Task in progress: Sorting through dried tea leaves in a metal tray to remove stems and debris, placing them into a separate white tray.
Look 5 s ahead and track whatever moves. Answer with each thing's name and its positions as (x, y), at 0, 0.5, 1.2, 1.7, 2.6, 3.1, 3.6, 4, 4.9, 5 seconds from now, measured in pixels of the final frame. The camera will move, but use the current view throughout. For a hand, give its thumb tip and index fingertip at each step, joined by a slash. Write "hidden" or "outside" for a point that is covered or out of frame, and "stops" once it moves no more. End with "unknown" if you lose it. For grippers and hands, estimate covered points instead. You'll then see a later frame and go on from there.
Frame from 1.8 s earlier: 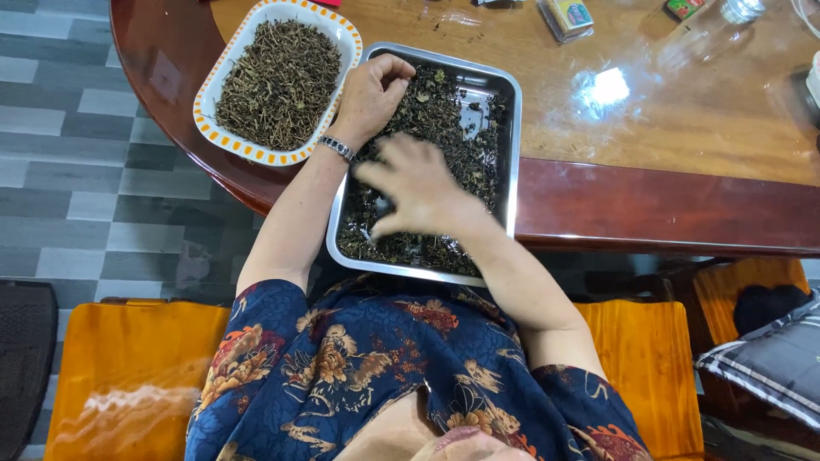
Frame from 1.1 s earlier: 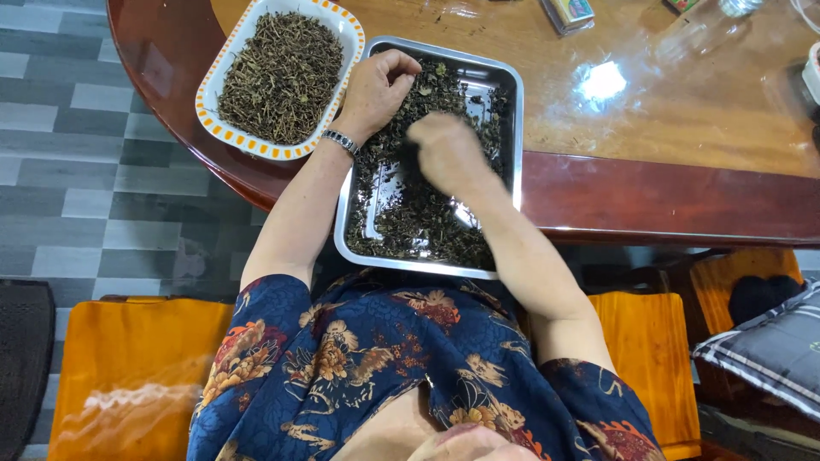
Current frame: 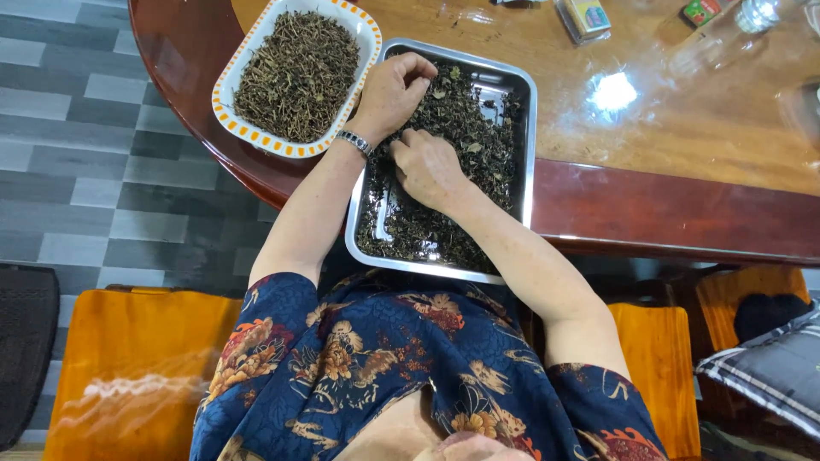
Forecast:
left hand: (421, 81)/(433, 76) (421, 80)/(432, 77) (422, 80)/(433, 76) (425, 79)/(434, 74) (439, 81)/(441, 64) (424, 68)/(429, 43) (437, 65)/(448, 71) (447, 87)/(438, 89) (432, 69)/(430, 68) (429, 64)/(429, 65)
right hand: (403, 159)/(404, 160) (444, 140)/(443, 145) (404, 170)/(409, 176) (439, 127)/(434, 129) (419, 145)/(416, 147) (403, 136)/(408, 137) (446, 110)/(444, 115) (469, 113)/(469, 109) (487, 138)/(480, 132) (453, 160)/(450, 161)

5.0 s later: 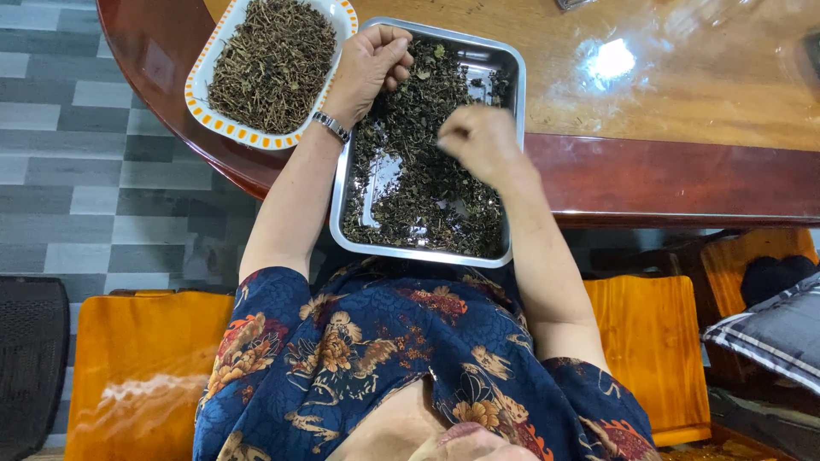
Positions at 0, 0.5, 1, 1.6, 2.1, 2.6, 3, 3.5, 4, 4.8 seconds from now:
left hand: (408, 41)/(408, 42) (410, 47)/(412, 46) (434, 76)/(433, 78) (434, 112)/(427, 111) (426, 165)/(428, 155) (443, 102)/(438, 109) (435, 81)/(429, 98) (443, 110)/(437, 111) (438, 82)/(435, 82) (430, 84)/(427, 83)
right hand: (439, 140)/(436, 141) (414, 138)/(419, 145) (445, 195)/(446, 197) (480, 135)/(481, 131) (491, 150)/(486, 147) (450, 158)/(446, 154) (450, 153)/(448, 150) (457, 141)/(463, 143) (386, 235)/(370, 218) (458, 82)/(454, 79)

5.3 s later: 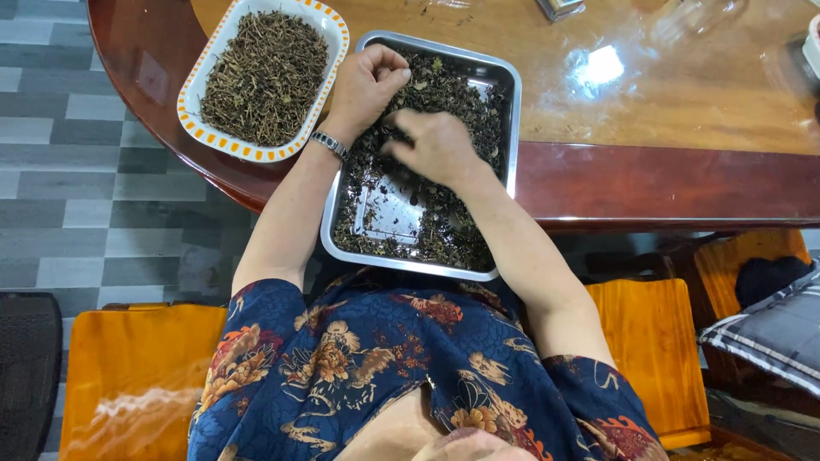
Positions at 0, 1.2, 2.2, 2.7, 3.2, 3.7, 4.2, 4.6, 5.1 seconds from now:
left hand: (408, 74)/(406, 73) (419, 157)/(432, 149) (412, 69)/(407, 74) (405, 59)/(400, 69) (386, 67)/(389, 56) (416, 89)/(416, 91) (416, 96)/(421, 96) (423, 113)/(426, 110) (422, 110)/(423, 114)
right hand: (379, 148)/(392, 130) (454, 76)/(446, 92) (398, 146)/(399, 156) (414, 107)/(411, 112) (455, 95)/(453, 84) (446, 113)/(444, 110) (437, 110)/(434, 111) (445, 100)/(451, 107) (466, 167)/(458, 155)

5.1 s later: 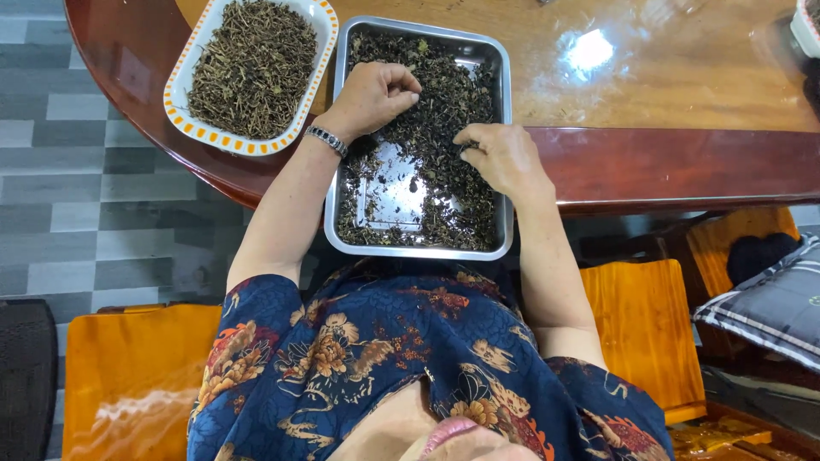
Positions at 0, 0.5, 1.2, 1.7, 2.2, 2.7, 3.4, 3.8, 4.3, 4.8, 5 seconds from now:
left hand: (416, 97)/(418, 100) (419, 97)/(420, 102) (422, 108)/(424, 109) (425, 110)/(445, 100) (426, 117)/(425, 115) (431, 108)/(430, 109) (425, 80)/(417, 91) (423, 81)/(416, 91) (431, 127)/(423, 112) (425, 119)/(421, 118) (425, 91)/(420, 95)
right hand: (463, 154)/(455, 142) (464, 114)/(465, 116) (458, 117)/(455, 118) (478, 94)/(476, 100) (464, 127)/(459, 119) (488, 99)/(489, 103) (433, 121)/(427, 109) (446, 102)/(442, 102) (453, 91)/(454, 95) stops

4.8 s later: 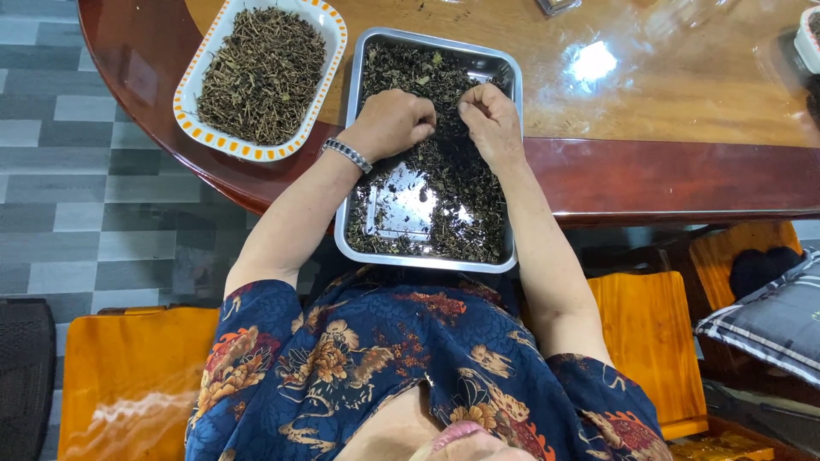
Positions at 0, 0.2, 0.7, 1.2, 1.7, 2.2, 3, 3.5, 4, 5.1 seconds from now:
left hand: (434, 130)/(429, 129) (435, 104)/(430, 107) (427, 81)/(420, 90) (423, 84)/(413, 84) (422, 81)/(427, 89) (431, 139)/(425, 122) (423, 100)/(423, 103) (425, 95)/(425, 98) (438, 124)/(439, 112) (427, 103)/(423, 104)
right hand: (462, 106)/(462, 108) (464, 101)/(464, 108) (441, 134)/(441, 147) (449, 125)/(445, 126) (448, 113)/(450, 114) (454, 110)/(456, 115) (427, 126)/(421, 120) (440, 121)/(434, 117) (441, 116)/(446, 122) (429, 170)/(433, 172)

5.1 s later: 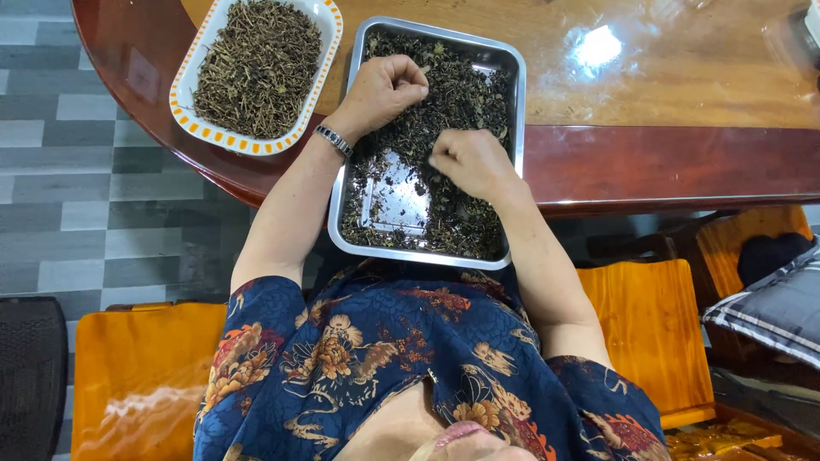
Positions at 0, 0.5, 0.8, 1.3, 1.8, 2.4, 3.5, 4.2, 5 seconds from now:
left hand: (425, 92)/(422, 93) (427, 86)/(425, 87) (429, 85)/(424, 85) (419, 62)/(414, 70) (414, 57)/(409, 66) (417, 58)/(412, 66) (412, 53)/(410, 62) (410, 49)/(407, 58) (411, 60)/(409, 57)
right hand: (428, 160)/(433, 163) (448, 135)/(445, 140) (447, 136)/(450, 141) (449, 174)/(447, 175) (443, 225)/(430, 220) (447, 199)/(442, 199) (447, 246)/(435, 251) (425, 129)/(432, 125) (406, 134)/(420, 126)

